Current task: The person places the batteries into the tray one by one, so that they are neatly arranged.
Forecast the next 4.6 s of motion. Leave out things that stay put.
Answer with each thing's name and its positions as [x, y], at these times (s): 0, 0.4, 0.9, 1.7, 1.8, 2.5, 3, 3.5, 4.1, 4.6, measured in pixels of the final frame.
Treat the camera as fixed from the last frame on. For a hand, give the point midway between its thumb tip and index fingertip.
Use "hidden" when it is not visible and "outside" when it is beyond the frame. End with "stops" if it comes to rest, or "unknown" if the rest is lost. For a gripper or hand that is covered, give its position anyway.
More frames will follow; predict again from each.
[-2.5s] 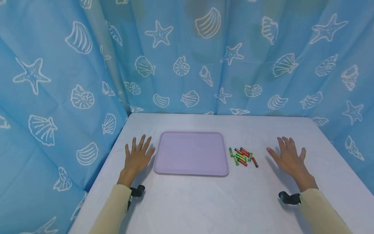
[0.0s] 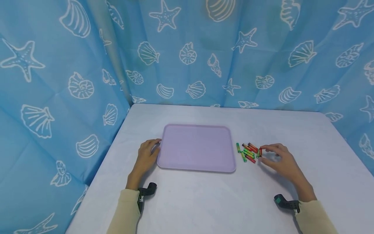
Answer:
red battery: [261, 153] [250, 150] [236, 150] [216, 150] [214, 149] [201, 146] [195, 145] [187, 145] [181, 144] [177, 144]
right hand: [260, 152] [250, 150] [236, 149] [217, 150] [216, 149] [202, 146] [196, 146] [189, 145] [182, 144] [178, 144]

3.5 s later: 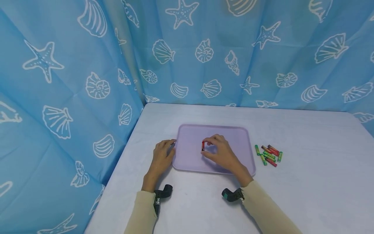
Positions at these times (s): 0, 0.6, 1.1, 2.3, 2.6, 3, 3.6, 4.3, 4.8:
red battery: [203, 146] [197, 146] [192, 145] [186, 146] [184, 146] [182, 145] stops
right hand: [204, 147] [198, 146] [194, 146] [188, 146] [186, 145] [184, 145] [182, 145] [182, 145] [196, 144]

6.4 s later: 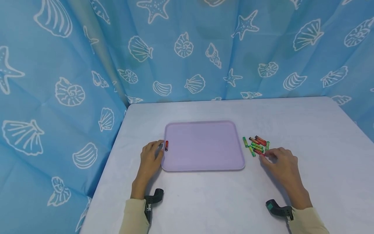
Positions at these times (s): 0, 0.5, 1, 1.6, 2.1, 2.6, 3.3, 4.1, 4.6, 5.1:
red battery: [259, 153] [252, 154] [252, 154] [249, 150] [234, 149] [221, 148] [212, 150] [190, 146] [182, 145] [174, 144]
right hand: [262, 155] [253, 157] [252, 153] [249, 149] [235, 148] [222, 148] [213, 150] [192, 147] [183, 145] [176, 145]

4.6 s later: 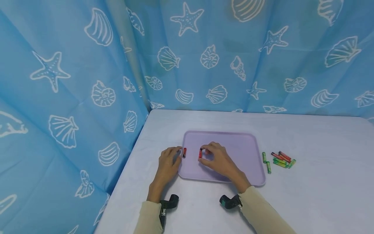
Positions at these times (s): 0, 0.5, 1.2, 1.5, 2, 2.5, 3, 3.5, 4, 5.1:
red battery: [200, 153] [193, 152] [189, 152] stops
red battery: [285, 155] [285, 155] [285, 155] [285, 155] [285, 155] [285, 155] [285, 155] [285, 155] [285, 155] [287, 148]
right hand: [202, 154] [195, 152] [191, 152] [190, 152] [204, 153] [238, 154] [269, 151] [286, 152] [286, 153] [285, 149]

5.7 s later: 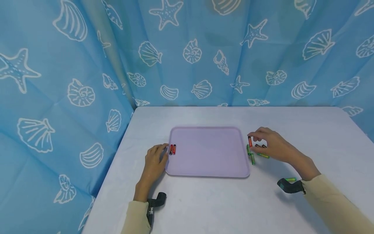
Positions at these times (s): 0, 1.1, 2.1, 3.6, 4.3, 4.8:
red battery: [250, 141] [220, 146] [198, 149] [179, 150] stops
right hand: [250, 142] [221, 146] [200, 149] [181, 150] [187, 146] [223, 142]

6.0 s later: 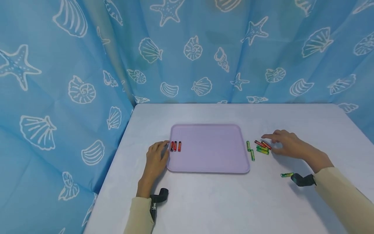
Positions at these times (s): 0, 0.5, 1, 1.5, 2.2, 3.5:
red battery: [266, 144] [269, 145] [269, 141] [257, 140] [237, 141] [205, 144]
right hand: [266, 144] [267, 145] [267, 141] [256, 141] [237, 141] [206, 144]

